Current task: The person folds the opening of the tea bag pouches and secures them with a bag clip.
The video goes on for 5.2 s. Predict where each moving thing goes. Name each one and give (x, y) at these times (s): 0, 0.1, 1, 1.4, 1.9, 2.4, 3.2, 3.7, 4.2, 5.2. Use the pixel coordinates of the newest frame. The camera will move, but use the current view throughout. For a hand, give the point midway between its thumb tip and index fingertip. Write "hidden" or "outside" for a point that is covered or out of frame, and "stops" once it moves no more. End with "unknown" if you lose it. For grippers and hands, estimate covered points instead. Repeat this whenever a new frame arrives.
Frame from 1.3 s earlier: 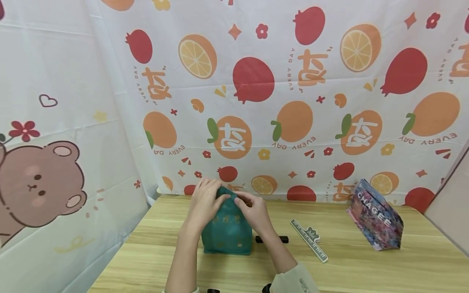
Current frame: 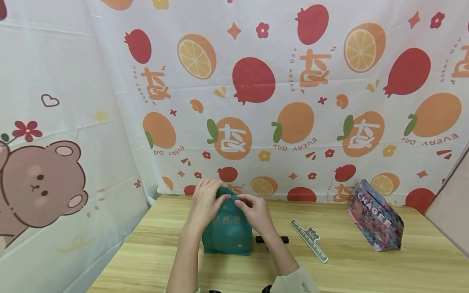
black bag clip: (281, 239) (281, 239) (281, 239) (269, 243) (269, 240) (268, 235) (271, 237) (273, 238) (272, 238) (272, 225)
right hand: (223, 200) (223, 199) (240, 215) (255, 241) (257, 239) (260, 228) (258, 232) (259, 233) (259, 232) (260, 221)

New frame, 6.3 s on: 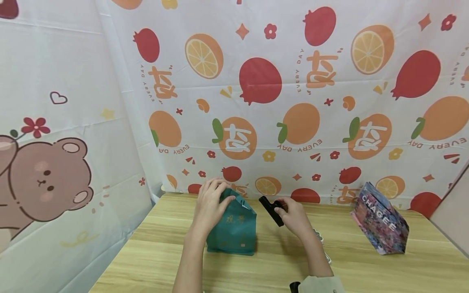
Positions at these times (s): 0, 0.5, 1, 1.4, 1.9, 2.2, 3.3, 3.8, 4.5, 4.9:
black bag clip: (272, 210) (271, 205) (270, 202) (270, 200) (268, 198) (266, 198) (262, 198) stops
right hand: (263, 206) (263, 202) (262, 199) (262, 197) (261, 196) (260, 195) (255, 195) stops

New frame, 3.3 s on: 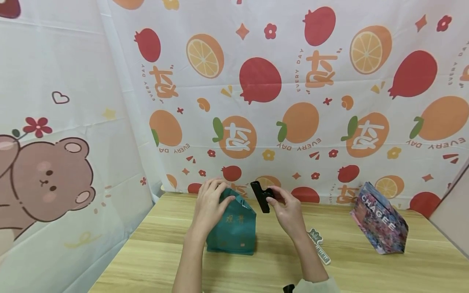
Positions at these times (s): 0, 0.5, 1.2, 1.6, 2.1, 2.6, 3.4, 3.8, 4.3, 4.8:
black bag clip: (262, 196) (260, 196) (259, 196) (259, 194) (258, 192) (256, 192) (255, 191) (252, 194) (249, 195) (247, 199)
right hand: (255, 194) (254, 193) (253, 193) (254, 191) (252, 189) (251, 189) (251, 187) (249, 189) (244, 190) (242, 194)

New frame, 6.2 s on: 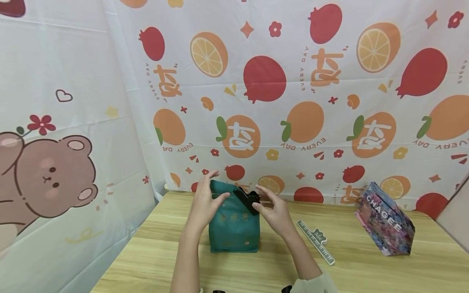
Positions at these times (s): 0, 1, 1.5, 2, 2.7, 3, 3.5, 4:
left hand: (211, 183) (207, 212) (204, 211) (192, 215) (227, 235) (249, 242) (275, 237) (288, 233)
right hand: (242, 196) (238, 220) (238, 220) (260, 220) (306, 208) (322, 201) (346, 201) (375, 201)

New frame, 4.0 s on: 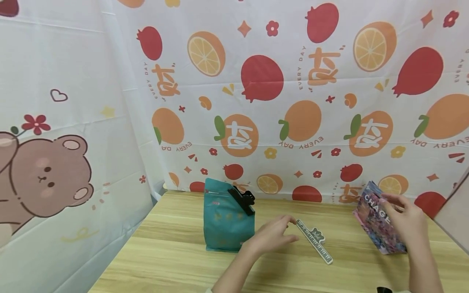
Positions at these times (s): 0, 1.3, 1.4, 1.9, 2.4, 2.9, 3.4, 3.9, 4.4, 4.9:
colorful CHAGEE tea pouch: (380, 219) (381, 217) (381, 217) (380, 219) (378, 224) (376, 228) (377, 232) (377, 229) (380, 232) (379, 234)
left hand: (286, 232) (309, 224) (310, 224) (317, 222) (320, 224) (323, 222) (329, 220) (331, 220) (334, 220) (339, 226)
right hand: (372, 199) (388, 217) (388, 217) (389, 219) (389, 222) (389, 227) (390, 228) (393, 229) (396, 231) (395, 232)

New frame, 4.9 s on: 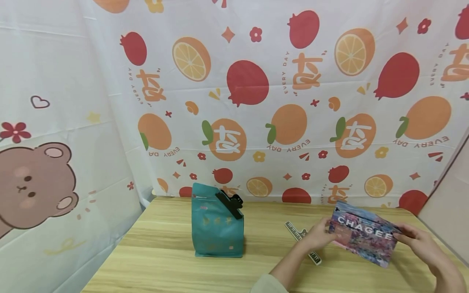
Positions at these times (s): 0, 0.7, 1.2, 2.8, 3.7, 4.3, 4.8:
colorful CHAGEE tea pouch: (363, 234) (365, 237) (366, 238) (362, 240) (357, 240) (349, 239) (344, 239)
left hand: (327, 228) (324, 225) (330, 227) (328, 223) (324, 221) (316, 221) (311, 221)

